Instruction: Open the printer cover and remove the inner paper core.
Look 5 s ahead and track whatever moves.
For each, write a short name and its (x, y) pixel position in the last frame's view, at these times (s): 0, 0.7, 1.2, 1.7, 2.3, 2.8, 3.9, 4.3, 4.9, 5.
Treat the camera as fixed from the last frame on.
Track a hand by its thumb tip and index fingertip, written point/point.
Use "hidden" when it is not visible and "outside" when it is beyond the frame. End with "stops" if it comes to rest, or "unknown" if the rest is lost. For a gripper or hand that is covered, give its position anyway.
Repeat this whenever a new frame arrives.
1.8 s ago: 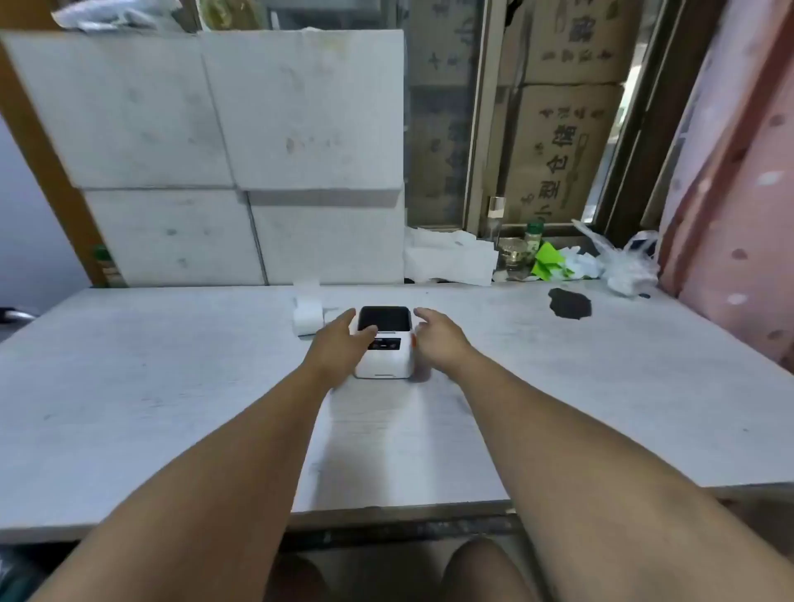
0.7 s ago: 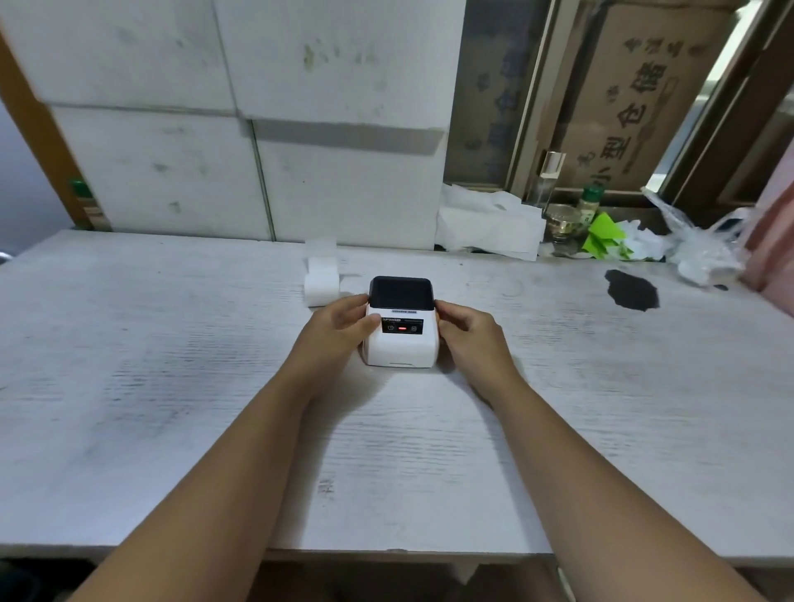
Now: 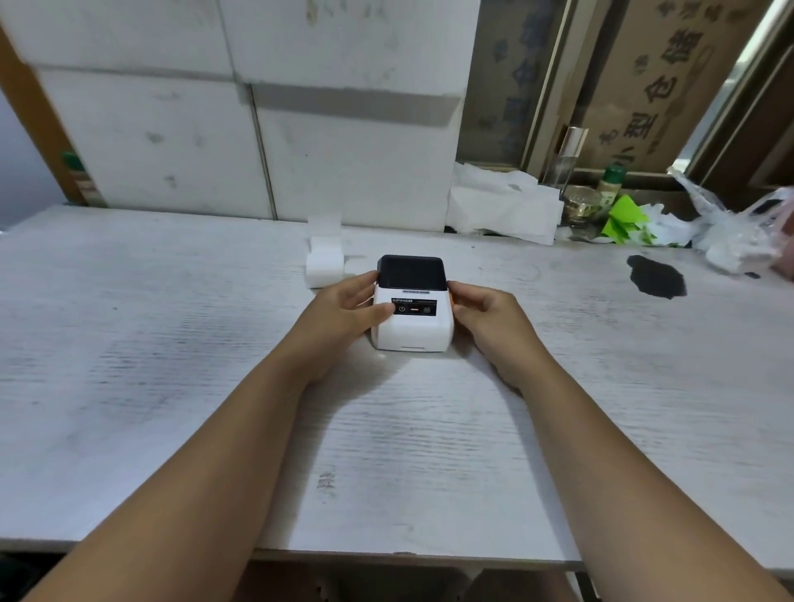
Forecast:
white label printer with black cover: (413, 304) (413, 304) (413, 304) (410, 309) (418, 312) (417, 311) (419, 324) (423, 324) (427, 320) (429, 320)
left hand: (391, 309)/(385, 270) (394, 313)/(372, 285) (397, 312)/(371, 285) (399, 311)/(373, 280) (390, 298)/(393, 286) (386, 305)/(383, 251) (396, 303)/(398, 264) (402, 304)/(419, 306) (400, 300)/(410, 312) (401, 299)/(411, 311)
right hand: (454, 307)/(434, 284) (456, 315)/(453, 274) (452, 312)/(453, 271) (449, 315)/(447, 278) (462, 285)/(439, 296) (454, 294)/(437, 259) (440, 298)/(418, 295) (452, 298)/(421, 297) (445, 295)/(430, 304) (433, 294)/(423, 297)

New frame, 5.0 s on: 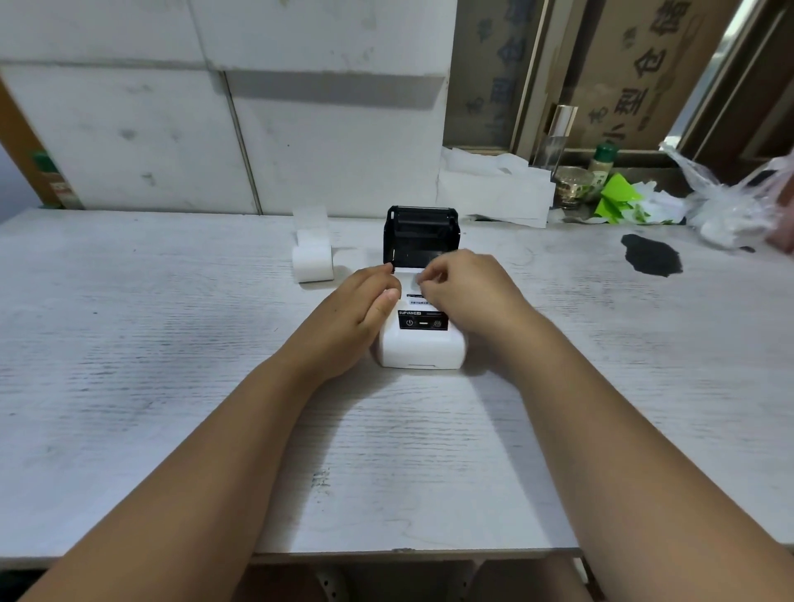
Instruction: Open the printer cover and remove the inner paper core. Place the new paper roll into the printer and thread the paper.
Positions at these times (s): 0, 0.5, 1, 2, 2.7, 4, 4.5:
white paper roll: (311, 262) (311, 262) (311, 262) (311, 262) (317, 259) (420, 207) (438, 218)
small white paper core: hidden hidden (458, 245) (469, 289) stops
left hand: (392, 289)/(403, 301) (392, 289)/(405, 294) (398, 293)/(422, 292) (322, 272)/(330, 259) (327, 279)/(310, 229) (438, 221)/(403, 159) (455, 237)/(410, 179)
right hand: (424, 283)/(414, 286) (427, 289)/(423, 292) (458, 251)/(460, 251) (485, 266)/(483, 239) (430, 287)/(420, 293) (434, 253)/(408, 262) (481, 229)/(455, 226)

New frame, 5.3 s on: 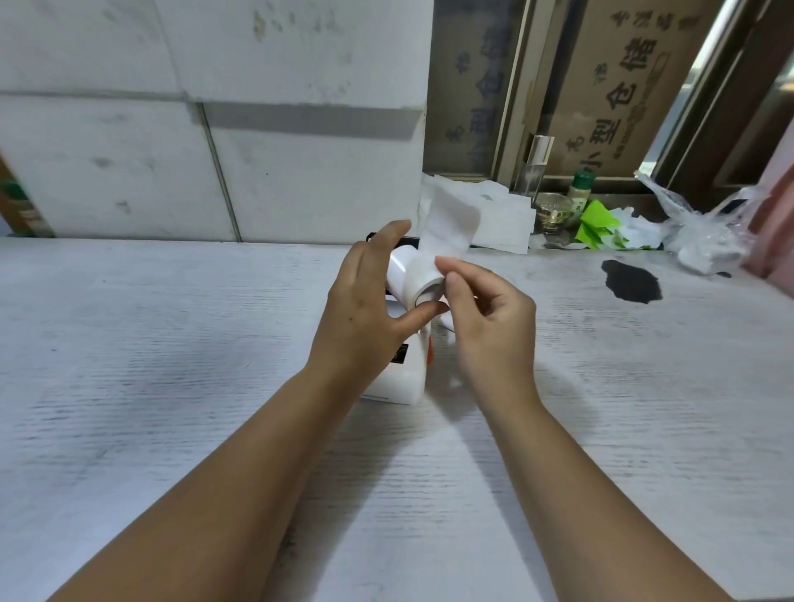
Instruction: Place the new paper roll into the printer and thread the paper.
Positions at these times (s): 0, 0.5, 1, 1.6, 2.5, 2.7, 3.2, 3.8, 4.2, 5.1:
white label printer with black cover: (399, 349) (399, 349) (399, 349) (399, 349) (399, 349) (399, 349) (399, 349) (379, 345) (386, 352) (398, 350)
white paper roll: (416, 277) (411, 278) (419, 278) (430, 286) (413, 282) (425, 290) (396, 272) (389, 287) (390, 291) (403, 312)
left hand: (444, 301)/(407, 223) (435, 293)/(376, 201) (449, 307)/(377, 184) (444, 303)/(424, 252) (426, 289)/(408, 266) (444, 313)/(421, 270) (406, 285)/(398, 250) (403, 296)/(398, 279) (406, 300)/(402, 285) (407, 312)/(409, 294)
right hand: (448, 272)/(435, 256) (413, 289)/(415, 260) (428, 281)/(431, 257) (453, 264)/(432, 262) (426, 284)/(431, 254) (435, 282)/(435, 255) (431, 280)/(428, 278) (397, 321)/(388, 341) (405, 320)/(400, 333) (427, 318)/(429, 296)

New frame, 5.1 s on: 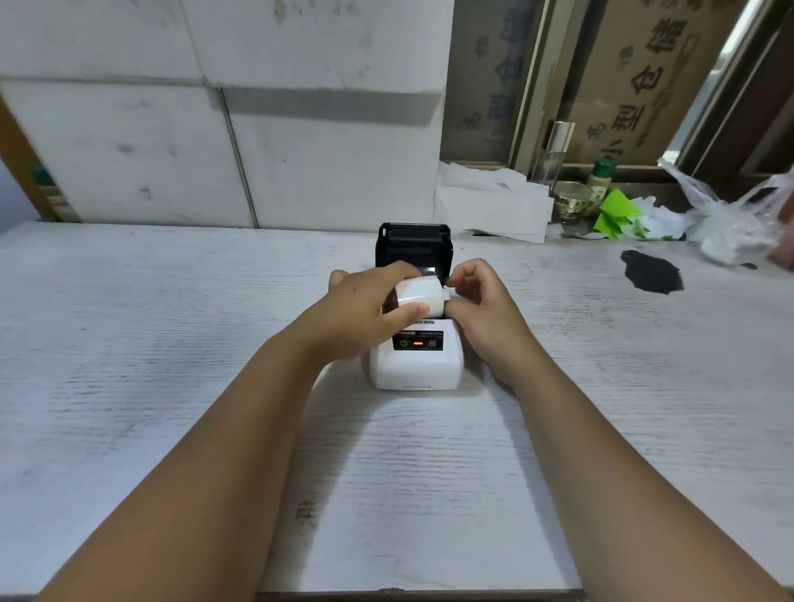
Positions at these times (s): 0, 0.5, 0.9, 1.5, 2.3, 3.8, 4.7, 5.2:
white label printer with black cover: (417, 331) (423, 334) (422, 333) (424, 333) (424, 334) (420, 327) (436, 335) (432, 335)
left hand: (423, 297)/(426, 280) (420, 297)/(427, 286) (421, 285)/(424, 293) (412, 280)/(417, 291) (422, 285)/(424, 286) (421, 314)/(415, 319) (405, 313)/(414, 313) (404, 319)/(410, 324)
right hand: (443, 304)/(446, 282) (440, 302)/(440, 279) (441, 299)/(437, 279) (445, 278)/(442, 283) (441, 313)/(434, 279) (441, 251)/(438, 231) (431, 275)/(415, 269) (424, 297)/(412, 273)

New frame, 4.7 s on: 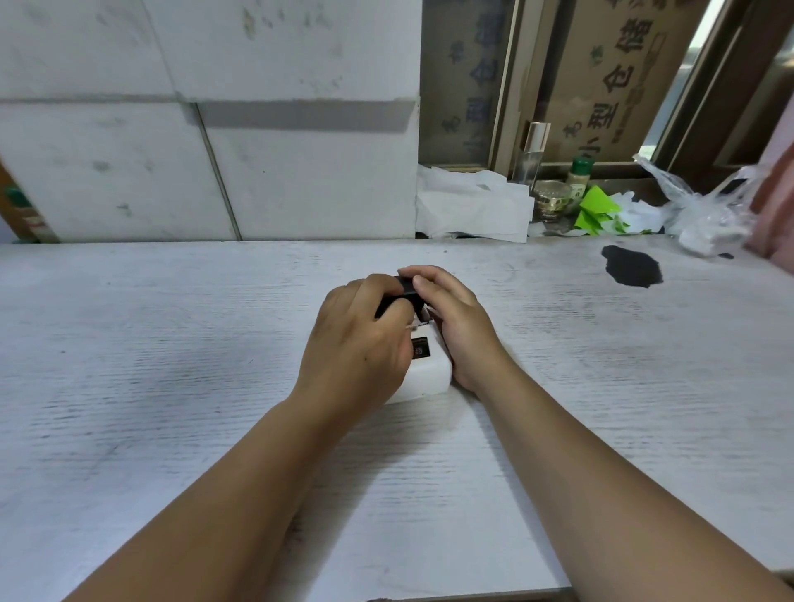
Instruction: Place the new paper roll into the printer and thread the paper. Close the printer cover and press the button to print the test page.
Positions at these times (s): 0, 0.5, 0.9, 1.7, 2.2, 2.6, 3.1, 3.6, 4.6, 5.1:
white label printer with black cover: (414, 341) (412, 341) (411, 342) (403, 342) (389, 336) (382, 326) stops
left hand: (387, 320)/(396, 319) (386, 326)/(392, 330) (406, 332)/(405, 319) (405, 328)/(398, 295) (386, 328)/(361, 271) (369, 320)/(355, 275) (368, 334)/(379, 292) (366, 329)/(380, 289) stops
right hand: (412, 280)/(396, 275) (406, 303)/(393, 280) (407, 304)/(396, 274) (408, 306)/(401, 278) (424, 320)/(398, 274) (396, 324)/(392, 274) (389, 325)/(377, 285) (394, 323)/(394, 275) stops

